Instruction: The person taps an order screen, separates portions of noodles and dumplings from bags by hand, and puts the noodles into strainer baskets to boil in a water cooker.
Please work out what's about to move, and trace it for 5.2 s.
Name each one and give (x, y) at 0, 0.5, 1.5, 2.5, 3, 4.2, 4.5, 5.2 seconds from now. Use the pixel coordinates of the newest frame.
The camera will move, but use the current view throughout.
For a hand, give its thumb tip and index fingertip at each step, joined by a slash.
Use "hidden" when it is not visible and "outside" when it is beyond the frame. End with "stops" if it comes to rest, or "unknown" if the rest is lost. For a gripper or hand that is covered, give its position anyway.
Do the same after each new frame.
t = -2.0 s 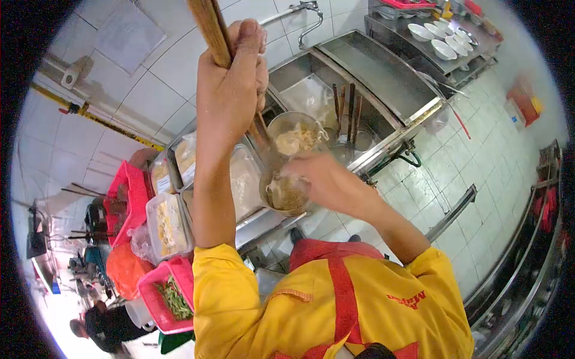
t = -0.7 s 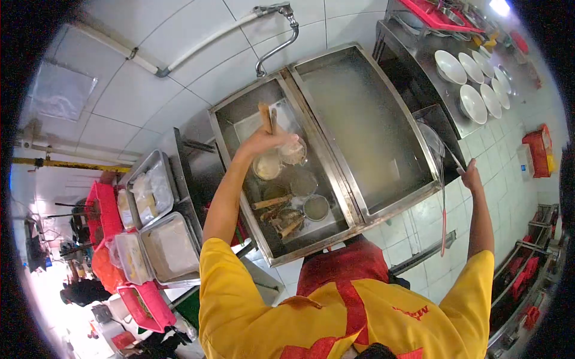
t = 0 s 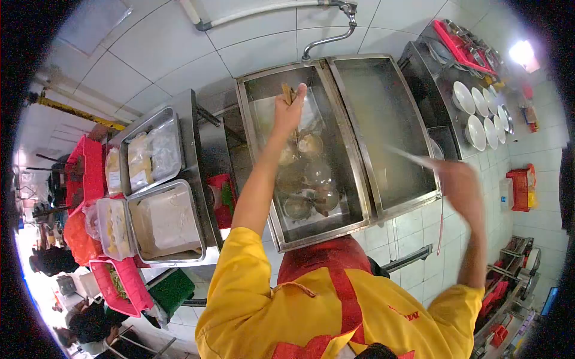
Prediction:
metal tongs: (413, 158) (328, 151) (308, 144) (309, 147) (463, 203) hidden hidden hidden
left hand: (303, 86)/(295, 109) (305, 93)/(296, 115) (299, 78)/(291, 106) (293, 82)/(295, 101) (274, 127)/(267, 112) (221, 301)/(228, 294) (207, 313)/(213, 307) (139, 291)/(148, 288)
right hand: (441, 174)/(432, 163) (335, 144)/(337, 144) (325, 144)/(327, 142) (319, 160)/(323, 155) (461, 221)/(462, 213) (383, 266)/(400, 260) (189, 298)/(183, 295) (113, 153)/(116, 147)

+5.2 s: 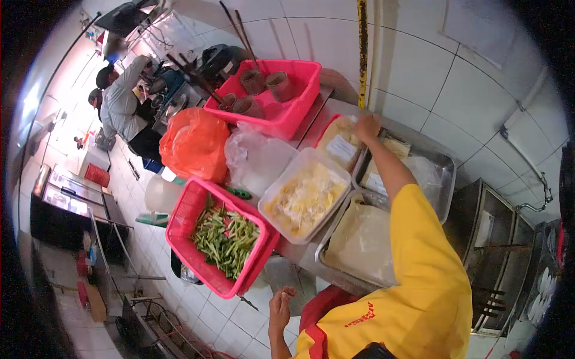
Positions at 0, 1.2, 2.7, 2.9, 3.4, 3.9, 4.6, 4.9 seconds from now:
labelled clear plastic bag of noodles: (341, 142) (372, 263) (387, 267) (388, 269) (383, 272) (390, 261) (359, 279) (359, 283)
left hand: (285, 291)/(293, 291) (367, 257)/(378, 248) (386, 256)/(387, 250) (382, 260)/(389, 253) (379, 262)/(388, 257) (378, 270)/(390, 245) (366, 263)/(362, 258) (363, 269)/(363, 266)
right hand: (356, 123)/(361, 121) (387, 271)/(387, 267) (397, 277)/(404, 270) (398, 275)/(403, 269) (398, 279)/(405, 273) (400, 274)/(421, 253) (369, 282)/(371, 274) (369, 286)/(372, 278)

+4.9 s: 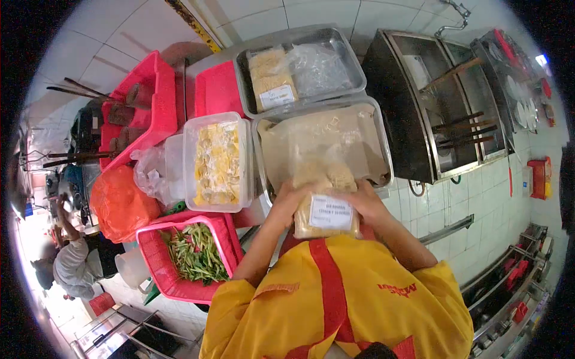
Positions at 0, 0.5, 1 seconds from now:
labelled clear plastic bag of noodles: (325, 197) (321, 193) (309, 195)
left hand: (314, 183)/(315, 180) (308, 180)/(301, 174) (289, 187)/(268, 165)
right hand: (333, 194)/(332, 184) (330, 190)/(332, 178) (323, 187)/(339, 154)

